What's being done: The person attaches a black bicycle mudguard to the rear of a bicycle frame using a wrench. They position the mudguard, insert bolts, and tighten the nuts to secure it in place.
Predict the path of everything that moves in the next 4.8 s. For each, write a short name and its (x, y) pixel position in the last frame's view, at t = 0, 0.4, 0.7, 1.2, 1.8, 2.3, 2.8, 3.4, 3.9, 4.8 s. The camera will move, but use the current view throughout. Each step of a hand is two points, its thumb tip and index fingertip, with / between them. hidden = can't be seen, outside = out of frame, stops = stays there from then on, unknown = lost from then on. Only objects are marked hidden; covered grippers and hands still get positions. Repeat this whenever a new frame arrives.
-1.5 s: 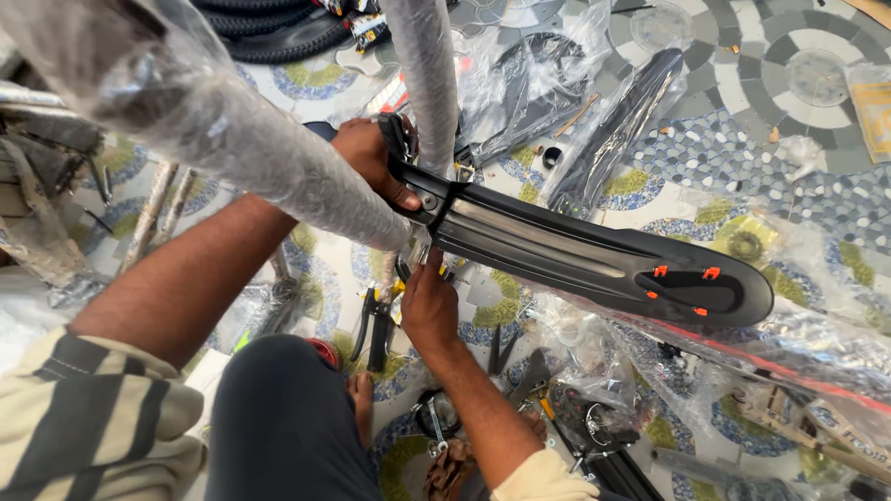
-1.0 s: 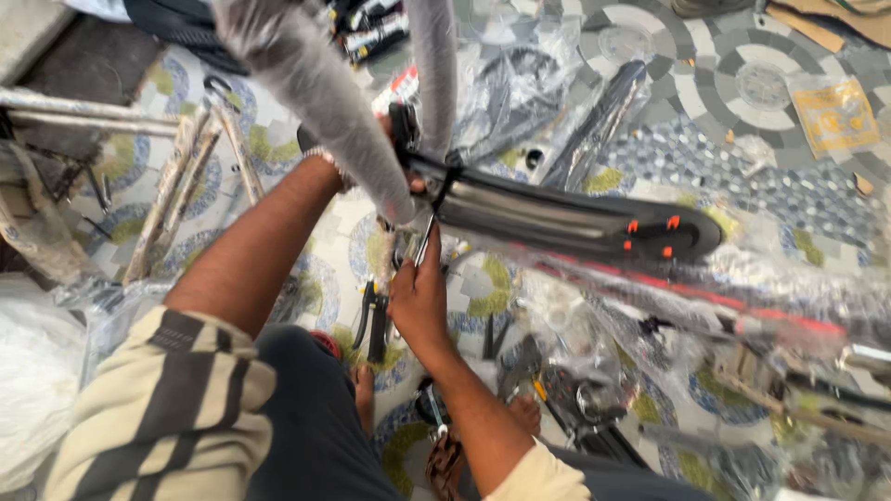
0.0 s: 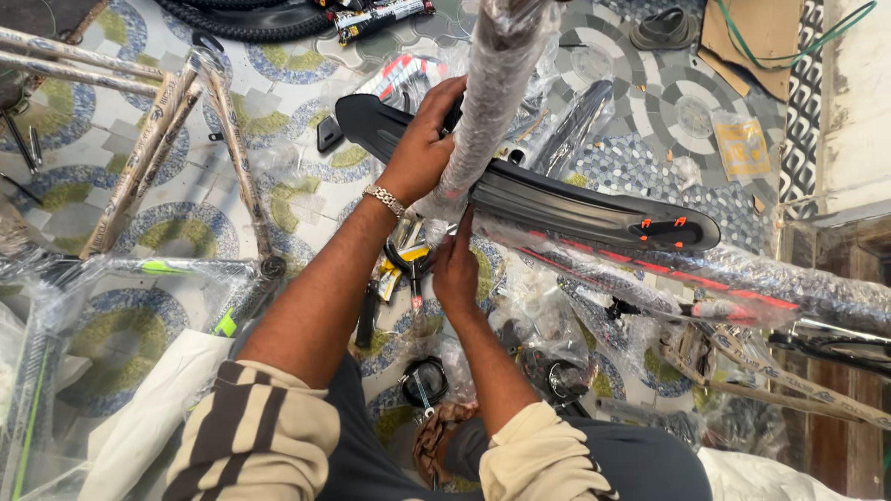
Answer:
small silver wrench: (454, 231) (452, 227) (449, 232) (448, 233) hidden hidden (452, 224) (450, 224) (439, 227) (415, 219)
left hand: (463, 133)/(470, 76) (471, 140)/(481, 74) (474, 142)/(484, 79) (468, 141)/(480, 78) (458, 144)/(476, 78) (463, 136)/(468, 81) (463, 135)/(467, 84) (435, 145)/(441, 85) (435, 150)/(437, 103) (446, 137)/(438, 75)
right hand: (448, 238)/(473, 208) (449, 228)/(477, 203) (444, 241)/(482, 211) (440, 251)/(482, 209) (452, 243)/(478, 211) (440, 226)/(469, 203) (433, 252)/(468, 212) (430, 246)/(462, 219) (426, 241)/(456, 202) (406, 237)/(431, 208)

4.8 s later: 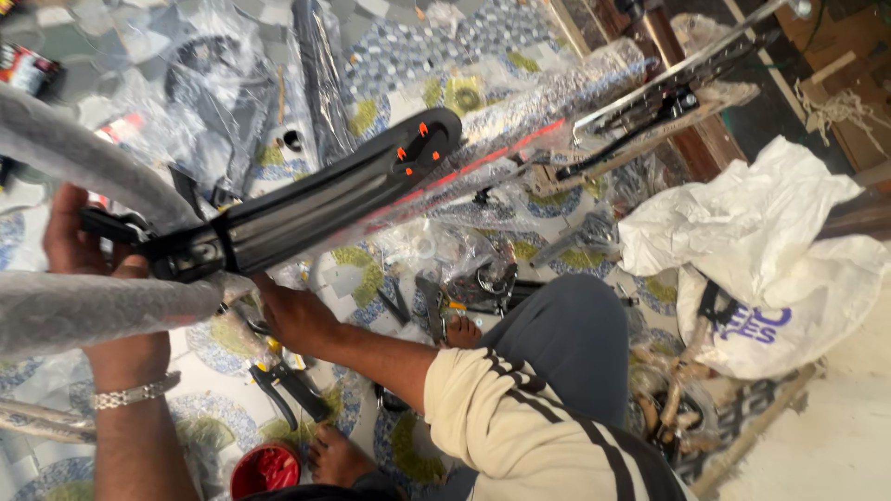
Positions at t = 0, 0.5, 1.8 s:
right hand: (264, 311)/(257, 268) (272, 340)/(271, 290) (256, 308)/(256, 291)

